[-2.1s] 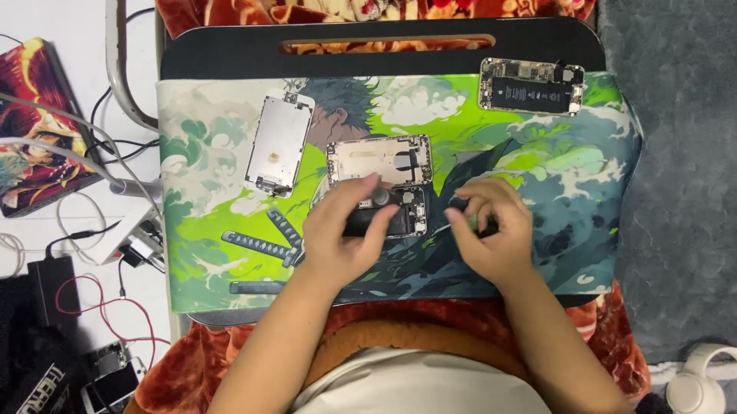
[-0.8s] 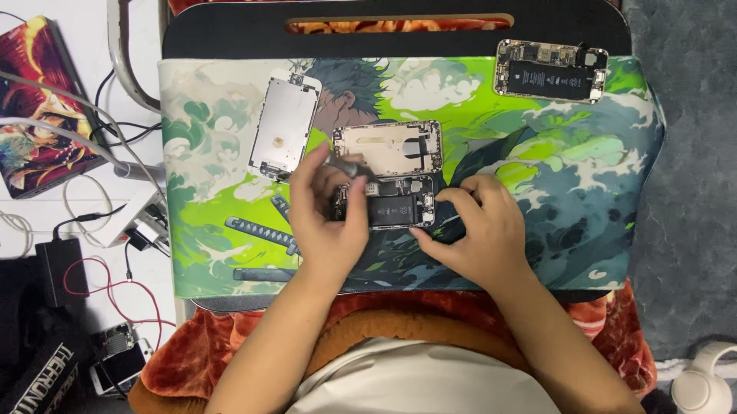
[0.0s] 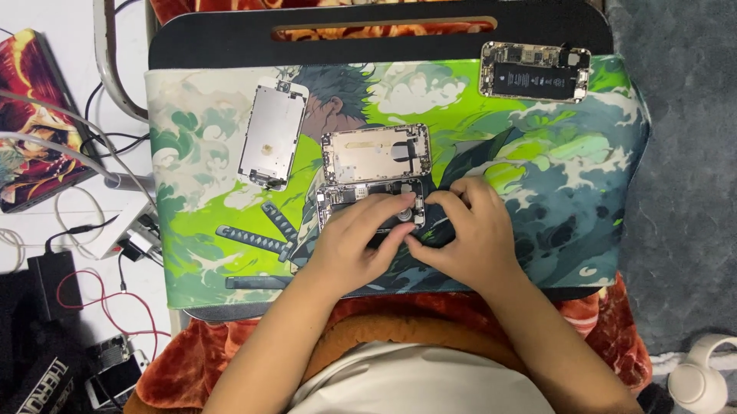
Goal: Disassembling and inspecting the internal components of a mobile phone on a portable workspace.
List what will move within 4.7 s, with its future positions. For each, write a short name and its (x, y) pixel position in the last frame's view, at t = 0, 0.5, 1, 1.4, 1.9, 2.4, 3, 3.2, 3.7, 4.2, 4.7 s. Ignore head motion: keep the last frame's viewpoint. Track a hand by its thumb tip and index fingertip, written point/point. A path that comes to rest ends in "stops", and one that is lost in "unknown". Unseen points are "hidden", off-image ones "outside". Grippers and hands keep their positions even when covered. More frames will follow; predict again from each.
grey precision screwdriver: (404, 214) (407, 217) hidden hidden hidden hidden hidden hidden (374, 175) (373, 125) (408, 175)
left hand: (408, 222)/(412, 197) (409, 226)/(415, 202) (426, 236)/(432, 246) (426, 229)/(449, 215) (407, 232)/(439, 216) (425, 230)/(429, 237) (413, 230)/(441, 241) (435, 234)/(437, 245) (381, 189)/(371, 152) (381, 143)/(373, 91) (423, 193)/(398, 143)
right hand: (409, 234)/(429, 201) (412, 235)/(427, 201) (418, 229)/(426, 198) (419, 226)/(430, 200) (415, 219)/(423, 213) (410, 228)/(414, 204) (413, 225)/(409, 200) (413, 225)/(415, 203) (410, 228)/(410, 197) (411, 227)/(411, 194) (428, 201)/(432, 203)

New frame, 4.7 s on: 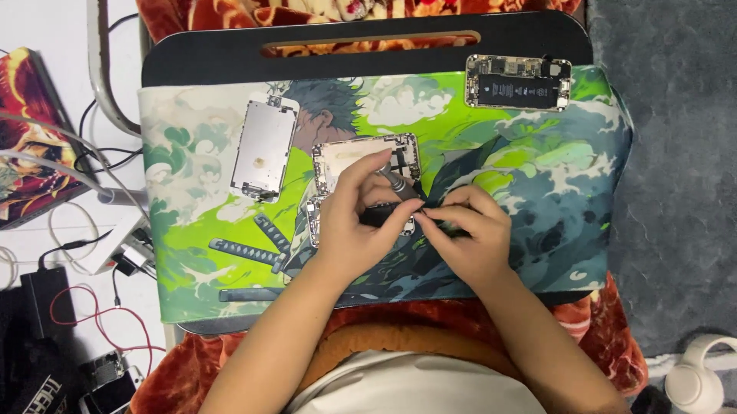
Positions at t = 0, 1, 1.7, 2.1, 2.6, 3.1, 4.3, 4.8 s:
left hand: (414, 202)/(388, 153) (414, 202)/(392, 155) (413, 204)/(390, 157) (413, 205)/(391, 159) (413, 205)/(390, 161) (412, 206)/(387, 161) (415, 199)/(415, 166) (412, 199)/(417, 165)
right hand: (420, 209)/(424, 211) (428, 213)/(428, 213) (428, 215)/(427, 214) (429, 215)/(428, 214) (428, 215)/(427, 213) (428, 215)/(426, 212) (410, 239)/(421, 214) (410, 239)/(420, 215)

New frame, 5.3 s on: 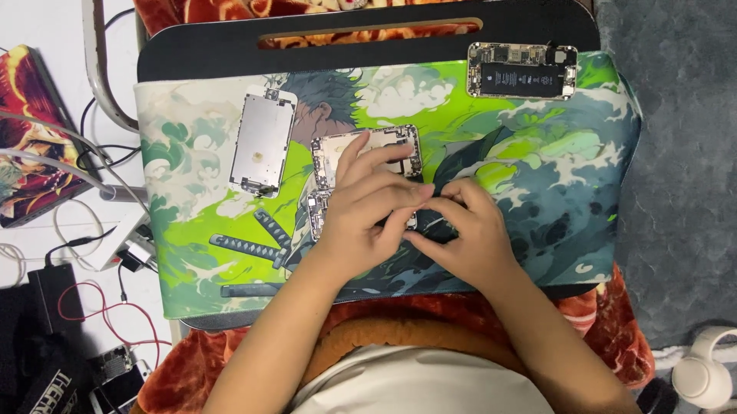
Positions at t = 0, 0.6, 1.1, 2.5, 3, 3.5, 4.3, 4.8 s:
grey precision screwdriver: hidden hidden (326, 122) (331, 139) (346, 141) (363, 157) stops
left hand: (425, 195)/(435, 192) (421, 195)/(436, 161) (341, 135)/(308, 91) (347, 146)/(320, 104) (356, 152)/(337, 111) (369, 166)/(348, 127) (392, 179)/(399, 155) (369, 170)/(339, 132)
right hand: (408, 228)/(422, 208) (411, 225)/(421, 208) (448, 202)/(451, 190) (449, 143)/(433, 138) (416, 162)/(406, 166) (399, 170)/(389, 170) (400, 174)/(401, 175) (397, 180)/(394, 171)

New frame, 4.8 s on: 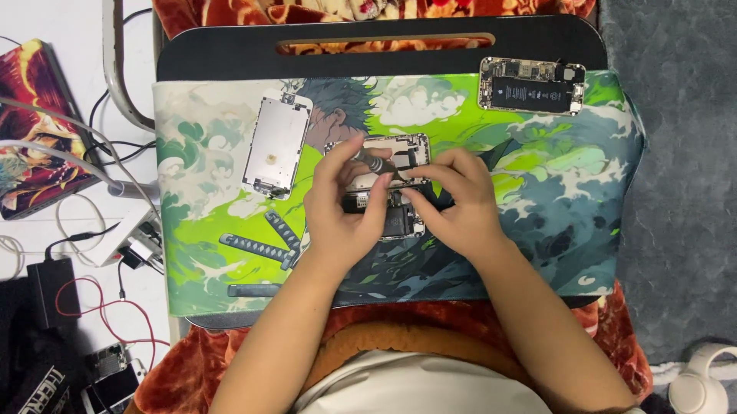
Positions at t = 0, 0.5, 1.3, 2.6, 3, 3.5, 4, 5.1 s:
grey precision screwdriver: (379, 164) (377, 164) (376, 164) (380, 167) (382, 167) (399, 188) (417, 203) hidden
left hand: (384, 174)/(359, 136) (387, 175)/(360, 135) (384, 174)/(358, 138) (390, 176)/(365, 140) (390, 176)/(368, 140) (410, 198)/(400, 164) (424, 213)/(429, 185) (450, 219)/(452, 221)
right hand: (408, 185)/(406, 176) (413, 184)/(409, 185) (415, 180)/(410, 184) (416, 180)/(414, 186) (415, 181)/(414, 185) (446, 211)/(445, 204) (418, 244)/(433, 220) (427, 237)/(434, 237)

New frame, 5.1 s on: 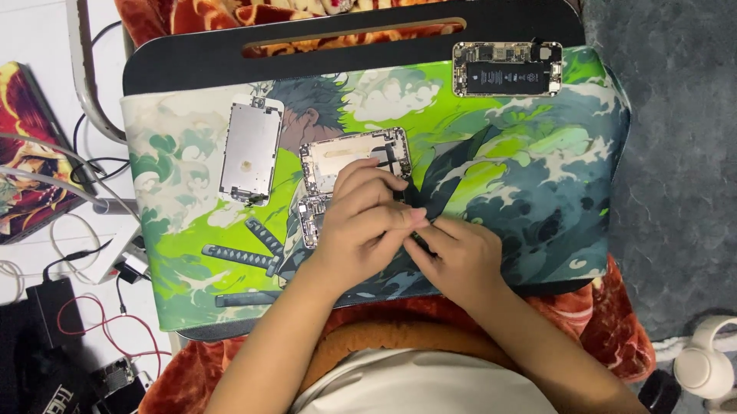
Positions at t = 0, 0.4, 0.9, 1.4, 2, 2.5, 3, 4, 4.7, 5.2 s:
left hand: (424, 213)/(426, 214) (421, 207)/(421, 208) (431, 226)/(429, 218) (428, 221)/(420, 227) (416, 206)/(414, 208) (400, 215)/(424, 229) (414, 208)/(412, 187) (412, 223)/(425, 213) (421, 224)/(432, 224) (422, 213)/(422, 219)
right hand: (409, 230)/(417, 230) (407, 231)/(414, 224) (414, 232)/(425, 244) (411, 226)/(422, 239) (409, 229)/(413, 221) (410, 227)/(418, 238) (407, 232)/(410, 221) (407, 230)/(417, 236) (411, 228)/(432, 252) (411, 223)/(423, 240)

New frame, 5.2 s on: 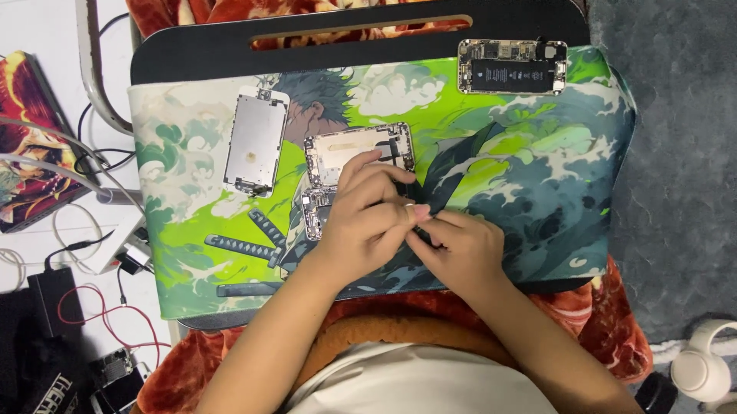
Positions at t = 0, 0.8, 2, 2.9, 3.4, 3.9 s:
grey precision screwdriver: hidden (338, 133) (374, 175) (381, 178) (319, 167) (324, 167)
left hand: (426, 207)/(425, 214) (347, 144)/(322, 103) (388, 189)/(350, 143) (391, 191)/(363, 147) (329, 177)/(302, 141) (334, 179)/(313, 142)
right hand: (414, 219)/(426, 236) (424, 218)/(424, 212) (418, 208)/(419, 200) (418, 207)/(418, 200) (395, 236)/(413, 196) (393, 235)/(411, 205)

